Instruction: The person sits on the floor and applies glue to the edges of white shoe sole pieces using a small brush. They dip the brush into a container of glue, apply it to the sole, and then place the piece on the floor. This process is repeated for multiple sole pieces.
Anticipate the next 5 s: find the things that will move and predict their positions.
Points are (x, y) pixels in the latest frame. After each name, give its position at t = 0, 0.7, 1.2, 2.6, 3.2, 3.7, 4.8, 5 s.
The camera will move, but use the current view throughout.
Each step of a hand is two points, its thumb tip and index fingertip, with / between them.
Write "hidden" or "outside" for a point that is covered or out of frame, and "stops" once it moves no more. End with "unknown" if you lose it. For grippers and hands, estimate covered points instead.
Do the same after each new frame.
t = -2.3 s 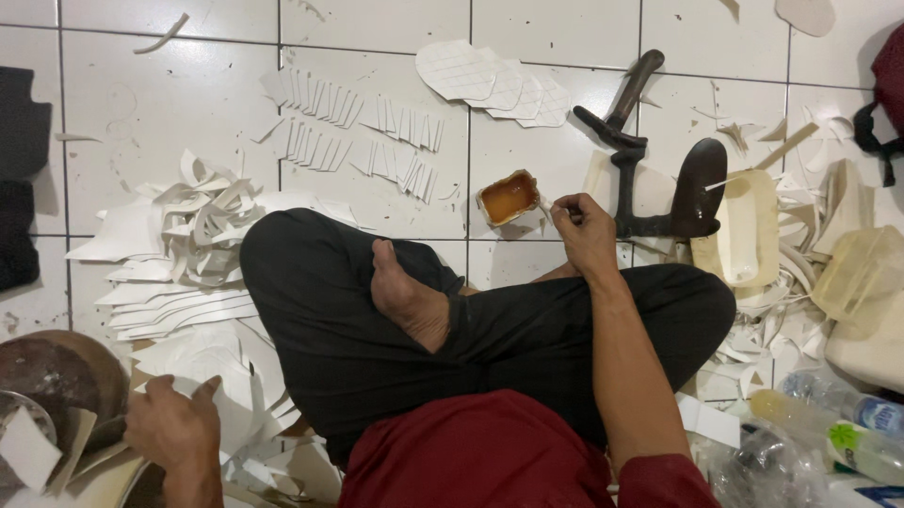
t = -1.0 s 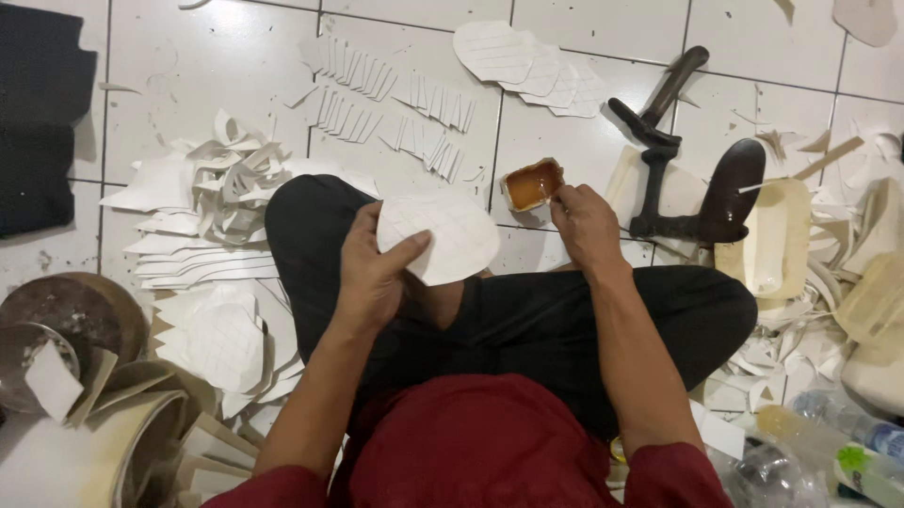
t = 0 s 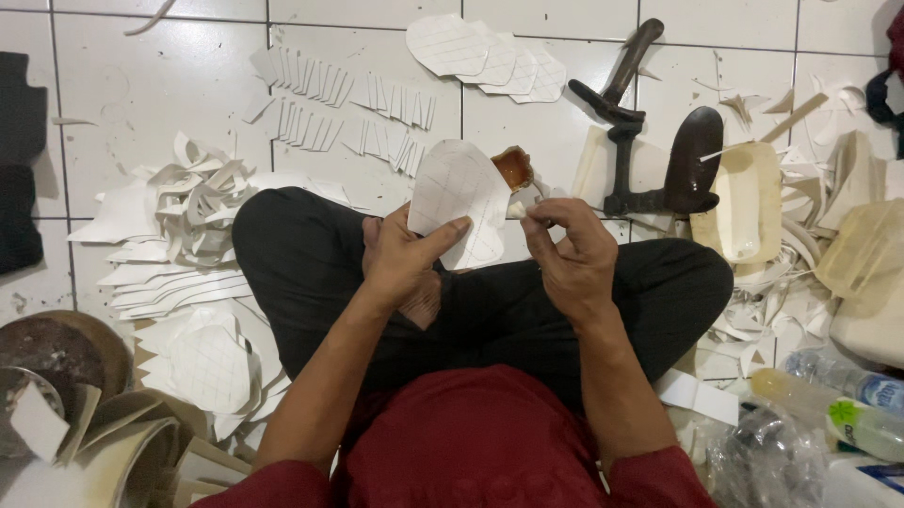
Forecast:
small glue brush: (524, 213) (510, 224) (510, 230) (522, 183) (516, 206) (513, 204) (529, 176) (510, 171)
white sole piece: (460, 205) (464, 214) (467, 210) (430, 209) (444, 205) (445, 207) (420, 201) (425, 205)
left hand: (468, 228)/(457, 216) (472, 234)/(466, 228) (474, 227)/(472, 219) (445, 218)/(421, 194) (444, 219)/(435, 197) (446, 217)/(436, 198) (418, 204)/(408, 189) (429, 223)/(409, 204)
right hand: (525, 217)/(531, 210) (511, 233)/(515, 230) (511, 240)/(514, 238) (525, 192)/(528, 188) (517, 210)/(517, 205) (516, 212)/(515, 209) (529, 180)/(530, 174) (515, 176)/(518, 171)

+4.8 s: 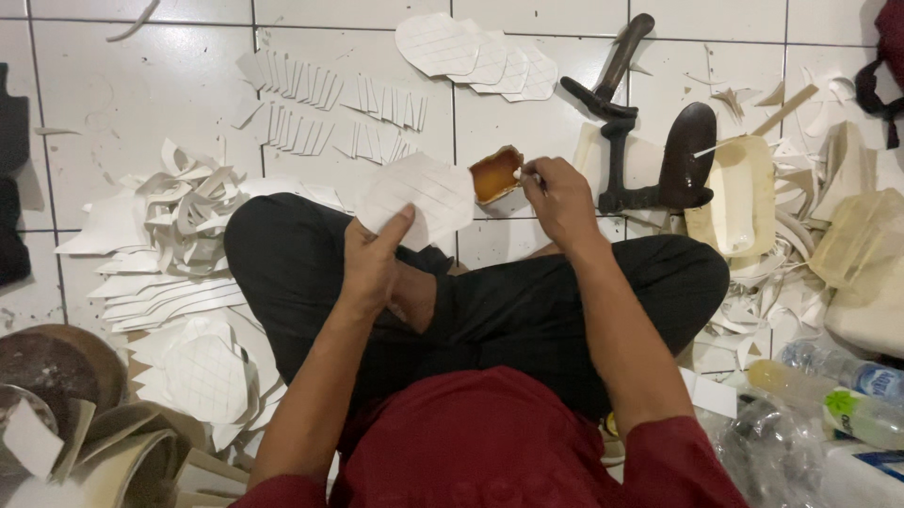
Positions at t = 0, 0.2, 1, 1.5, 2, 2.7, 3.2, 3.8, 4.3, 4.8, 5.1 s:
small glue brush: (525, 174) (505, 169) (508, 196) (494, 207) (488, 216) (487, 219) (472, 242) (573, 194) (586, 172) (596, 159) (583, 163)
white sole piece: (415, 202) (421, 206) (434, 194) (443, 195) (444, 194) (447, 194) (445, 192) (418, 157) (491, 101) (540, 130) (544, 128)
left hand: (414, 206)/(404, 190) (426, 225)/(405, 205) (431, 211)/(415, 202) (444, 211)/(426, 205) (450, 216)/(431, 206) (447, 209)/(427, 202) (442, 211)/(421, 204) (418, 174)/(385, 154) (479, 101)/(470, 86) (525, 127)/(510, 111) (510, 121)/(499, 97)
right hand: (525, 178)/(526, 172) (510, 173)/(513, 169) (510, 205)/(509, 194) (492, 214)/(493, 210) (488, 219)/(490, 217) (489, 223)/(489, 219) (473, 248)/(471, 244) (578, 197)/(580, 192) (593, 172)/(593, 170) (602, 162)/(600, 160) (591, 166)/(590, 163)

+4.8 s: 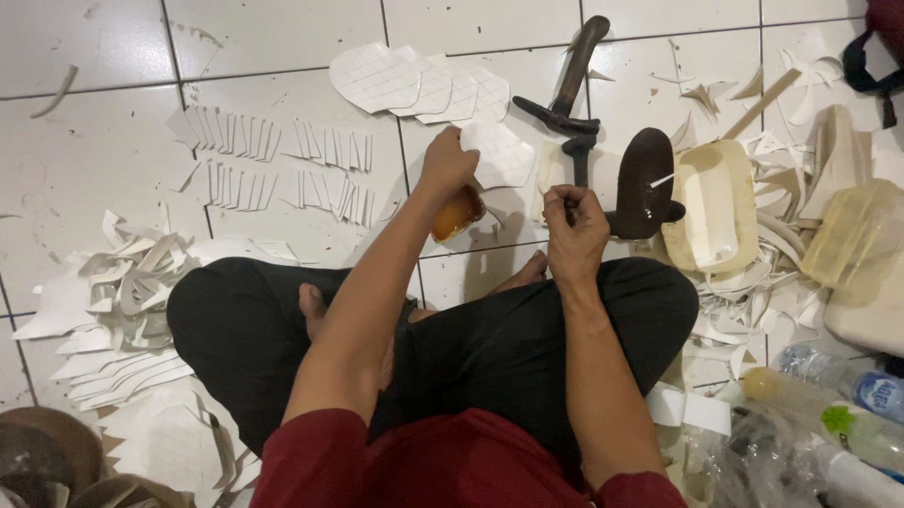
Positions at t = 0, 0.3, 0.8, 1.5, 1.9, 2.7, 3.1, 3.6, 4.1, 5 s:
small glue brush: (548, 192) (536, 195) (466, 207) (468, 209) (472, 219) (460, 231) (472, 242) (490, 259) (478, 278) (471, 285)
white sole piece: (184, 444) (184, 444) (184, 444) (184, 444) (167, 446) (137, 435) (324, 316) (371, 267) (372, 282) (375, 292)
left hand: (479, 153)/(463, 136) (458, 154)/(445, 128) (188, 289)/(170, 274) (206, 426)/(164, 425) (205, 439)/(147, 448) (134, 433)/(110, 420) (342, 322)/(316, 287) (383, 293)/(358, 276) (405, 309)/(382, 275) (398, 310)/(384, 276)
right hand: (554, 195)/(553, 192) (545, 198)/(545, 194) (470, 209)/(470, 206) (473, 213)/(480, 216) (478, 227)/(483, 226) (464, 241)/(471, 243) (472, 248)/(474, 239) (495, 265)/(502, 258) (483, 282)/(488, 274) (475, 288)/(481, 282)

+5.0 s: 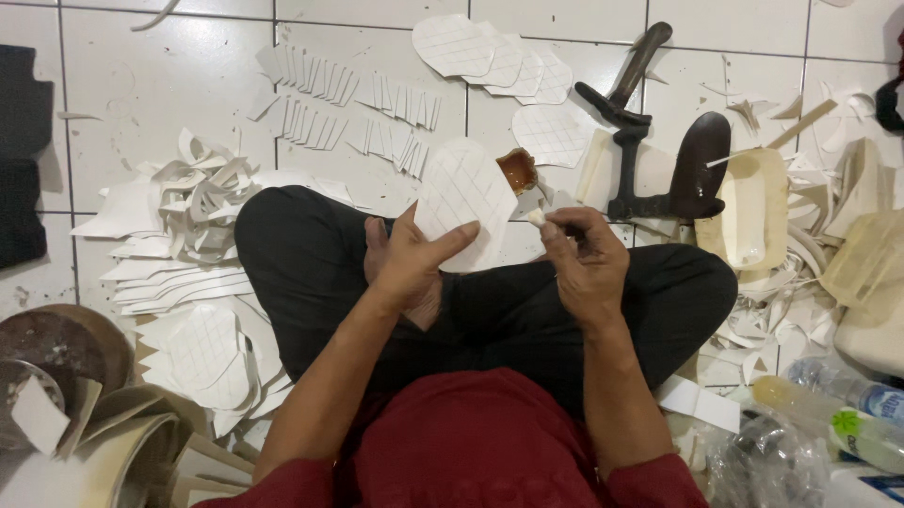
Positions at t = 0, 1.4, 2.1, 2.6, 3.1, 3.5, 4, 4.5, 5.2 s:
small glue brush: (542, 220) (525, 225) (505, 246) (501, 245) (532, 201) (526, 186) (534, 201) (509, 232) (504, 245)
white sole piece: (465, 203) (472, 210) (464, 201) (457, 195) (435, 192) (448, 216) stops
left hand: (476, 230)/(461, 202) (486, 228)/(472, 210) (485, 232)/(463, 206) (480, 228)/(457, 200) (427, 215)/(418, 207) (450, 238)/(434, 214) (447, 227)/(434, 205) (451, 227)/(436, 205) (447, 234)/(433, 211)
right hand: (546, 223)/(551, 219) (528, 226)/(531, 224) (509, 251)/(508, 245) (506, 250)/(506, 246) (527, 206)/(528, 202) (526, 196)/(532, 194) (535, 204)/(535, 198) (513, 237)/(510, 233) (504, 248)/(505, 244)

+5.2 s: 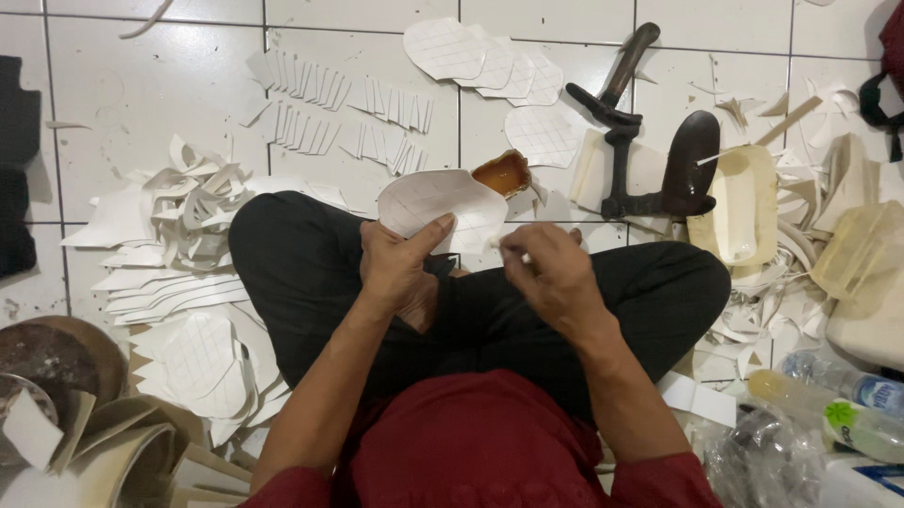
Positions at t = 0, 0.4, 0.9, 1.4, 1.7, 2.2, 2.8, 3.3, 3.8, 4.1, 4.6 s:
small glue brush: (499, 246) (488, 246) (506, 198) (502, 214) (525, 200) (502, 218) (484, 232) (523, 229) (564, 166) (566, 160) (585, 152)
white sole piece: (442, 212) (426, 204) (421, 212) (439, 207) (450, 205) (453, 205) (452, 202) (413, 164) (396, 54) (399, 26) (410, 41)
left hand: (442, 236)/(427, 213) (431, 213)/(414, 191) (420, 237)/(396, 212) (442, 228)/(430, 227) (446, 230)/(434, 226) (440, 228)/(427, 220) (448, 219)/(435, 212) (412, 189)/(386, 170) (372, 62)/(361, 57) (376, 28)/(366, 23) (465, 83)/(457, 65)
right hand: (499, 248)/(500, 244) (490, 251)/(489, 247) (508, 204)/(511, 201) (494, 224)/(495, 214) (526, 204)/(527, 198) (507, 221)/(504, 218) (480, 236)/(481, 234) (519, 237)/(517, 228) (565, 169)/(569, 164) (569, 162)/(568, 165) (591, 154)/(590, 153)

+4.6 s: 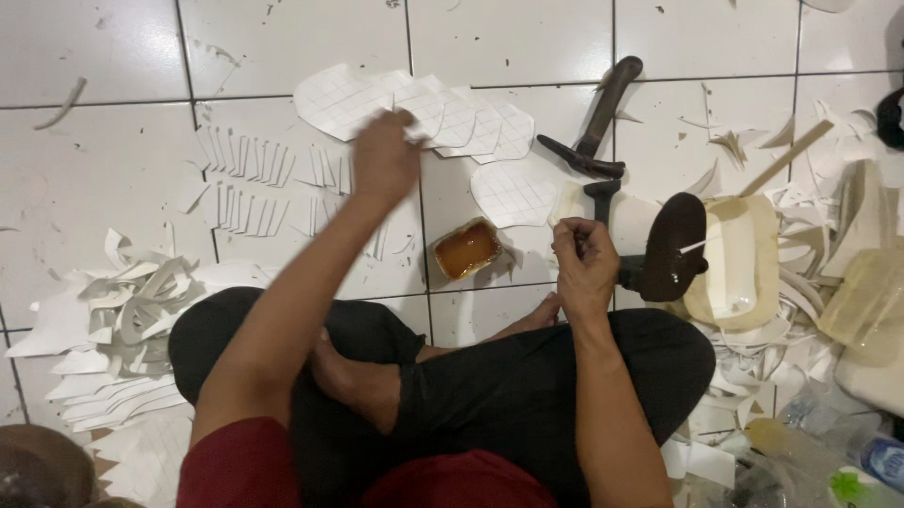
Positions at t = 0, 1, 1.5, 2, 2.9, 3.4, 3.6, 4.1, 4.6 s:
small glue brush: (557, 224) (586, 225) (576, 220) (569, 226) (548, 239) (475, 245) (470, 242) (474, 250) (472, 243)
white sole piece: (518, 192) (506, 152) (305, 96) stops
left hand: (421, 143)/(411, 124) (473, 137)/(473, 116) (263, 85)/(258, 74) (272, 90)/(238, 71) (251, 330)/(243, 326) (206, 426)/(183, 402) (195, 423)/(186, 427) (181, 434)/(182, 428) (173, 459)/(127, 470)
right hand: (563, 228)/(563, 224) (594, 228)/(597, 224) (582, 224)/(583, 224) (575, 225)/(575, 223) (555, 241)/(555, 236) (477, 251)/(480, 245) (473, 245)/(480, 244) (473, 252)/(475, 246) (471, 245)/(478, 241)

